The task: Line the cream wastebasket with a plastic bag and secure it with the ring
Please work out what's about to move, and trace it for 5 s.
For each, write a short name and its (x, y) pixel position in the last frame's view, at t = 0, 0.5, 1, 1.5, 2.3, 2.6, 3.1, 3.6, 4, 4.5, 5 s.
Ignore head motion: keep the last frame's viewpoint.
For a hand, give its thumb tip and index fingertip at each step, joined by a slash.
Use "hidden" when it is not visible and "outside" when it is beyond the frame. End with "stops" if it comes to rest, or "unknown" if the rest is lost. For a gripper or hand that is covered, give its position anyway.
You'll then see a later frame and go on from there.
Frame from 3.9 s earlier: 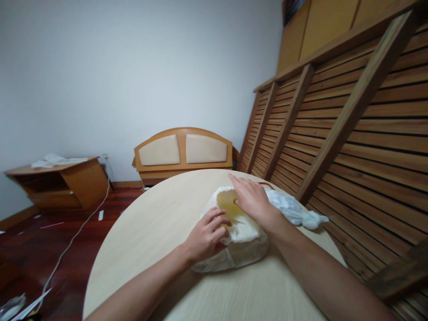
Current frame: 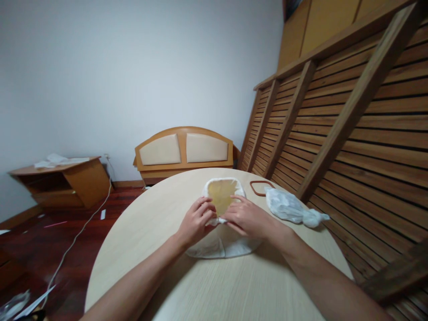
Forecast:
cream wastebasket: (222, 212) (222, 212) (219, 217) (215, 219) (217, 213) stops
left hand: (216, 219)/(216, 218) (214, 218)/(217, 212) (211, 213)/(216, 208) (208, 207)/(211, 200) (214, 218)/(192, 186) (209, 219)/(193, 185) (211, 203)/(201, 174) (210, 232)/(195, 193) (208, 224)/(190, 191) (209, 209)/(204, 184) (224, 201)/(223, 201)
right hand: (226, 222)/(223, 223) (233, 215)/(228, 217) (230, 210)/(227, 212) (222, 204)/(219, 200) unknown

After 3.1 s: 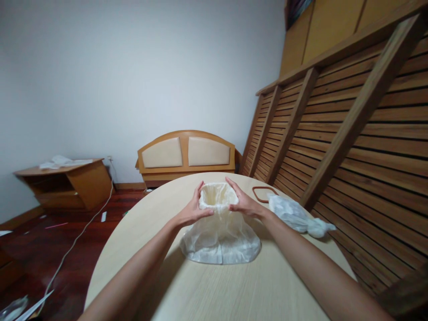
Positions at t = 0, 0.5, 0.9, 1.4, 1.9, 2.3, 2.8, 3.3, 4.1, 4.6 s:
brown retaining ring: (265, 194) (265, 194) (265, 194) (265, 194) (265, 194) (263, 191) (253, 186) (240, 181) (214, 180) (221, 185)
left hand: (213, 210)/(203, 180) (211, 240)/(197, 199) (210, 231)/(192, 197) (211, 217)/(206, 191) (226, 209)/(225, 208) (231, 217)/(228, 210) (217, 185)/(219, 188) (211, 179)/(212, 180) (201, 177)/(201, 178) (204, 178)/(206, 180)
right hand: (228, 208)/(226, 175) (231, 244)/(225, 204) (234, 241)/(234, 195) (242, 206)/(236, 188) (253, 200)/(253, 199) (251, 200)/(254, 197) unknown

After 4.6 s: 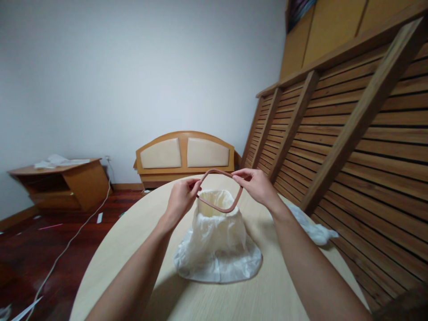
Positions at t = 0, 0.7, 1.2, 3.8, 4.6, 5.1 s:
brown retaining ring: (219, 191) (220, 193) (218, 197) (218, 203) stops
left hand: (202, 181)/(204, 183) (202, 181)/(203, 183) (201, 185)/(201, 187) (205, 190)/(205, 194) (216, 216)/(213, 183) (216, 220)/(213, 186)
right hand: (232, 177)/(231, 175) (230, 183)/(231, 185) (230, 190)/(228, 192) (231, 197)/(226, 195) (217, 215)/(214, 188) (220, 225)/(217, 187)

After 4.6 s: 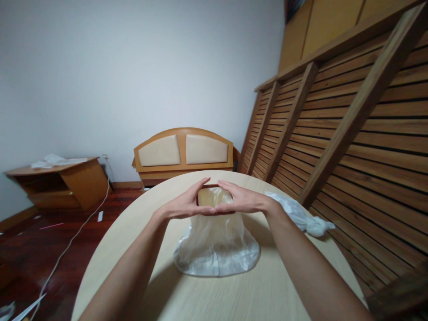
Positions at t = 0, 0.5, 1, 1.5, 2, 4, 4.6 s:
cream wastebasket: (216, 227) (216, 227) (216, 227) (216, 227) (217, 220) (218, 217) (218, 215)
white plastic liner bag: (217, 251) (217, 251) (217, 251) (216, 252) (222, 254) (222, 241) (222, 240)
left hand: (214, 211)/(210, 178) (214, 215)/(211, 182) (214, 217)/(211, 183) (211, 216)/(203, 186) (213, 225)/(196, 196) (214, 239)/(194, 199) (213, 234)/(195, 196)
right hand: (215, 210)/(212, 183) (218, 219)/(215, 182) (218, 220)/(214, 182) (220, 227)/(226, 180) (217, 236)/(227, 191) (234, 246)/(225, 204) unknown

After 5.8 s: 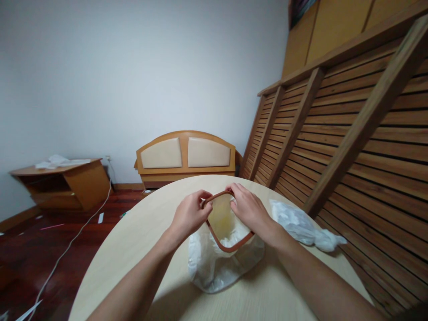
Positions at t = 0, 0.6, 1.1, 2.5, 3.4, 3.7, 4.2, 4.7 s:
cream wastebasket: (226, 236) (218, 245) (214, 234) (222, 227) (229, 230) (234, 235) (234, 236) (220, 227)
white plastic liner bag: (219, 266) (214, 277) (202, 267) (215, 259) (206, 214) (206, 214) (206, 216) (220, 251)
brown retaining ring: (229, 220) (219, 234) (215, 225) (224, 221) (236, 236) (239, 240) (241, 242) (217, 202)
left hand: (209, 203)/(212, 199) (200, 211)/(203, 209) (194, 208)/(198, 201) (216, 245)/(211, 240) (226, 255)/(217, 253) (225, 255)/(219, 257) (227, 256)/(222, 258) (212, 220)/(207, 214)
right hand: (237, 201)/(225, 192) (225, 201)/(220, 200) (201, 267)/(211, 252) (230, 239)/(235, 246) (231, 278)/(231, 260) (239, 228)/(234, 227) (229, 222)/(219, 207) (243, 224)/(235, 204)

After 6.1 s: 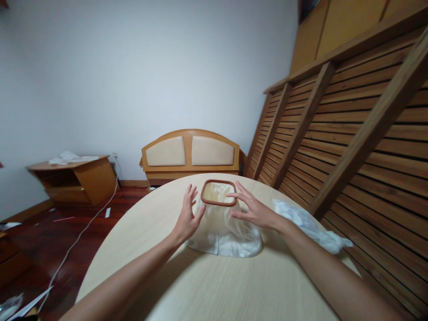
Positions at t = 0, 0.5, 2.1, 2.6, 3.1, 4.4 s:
white plastic liner bag: (223, 238) (226, 237) (221, 235) (215, 232) (216, 235) (221, 241)
left hand: (204, 205)/(196, 187) (220, 245)/(202, 211) unknown
right hand: (230, 214)/(226, 195) (223, 210)/(224, 203) (229, 221)/(227, 205) (217, 242)/(221, 218) (221, 243)/(222, 217) (221, 203)/(215, 200)

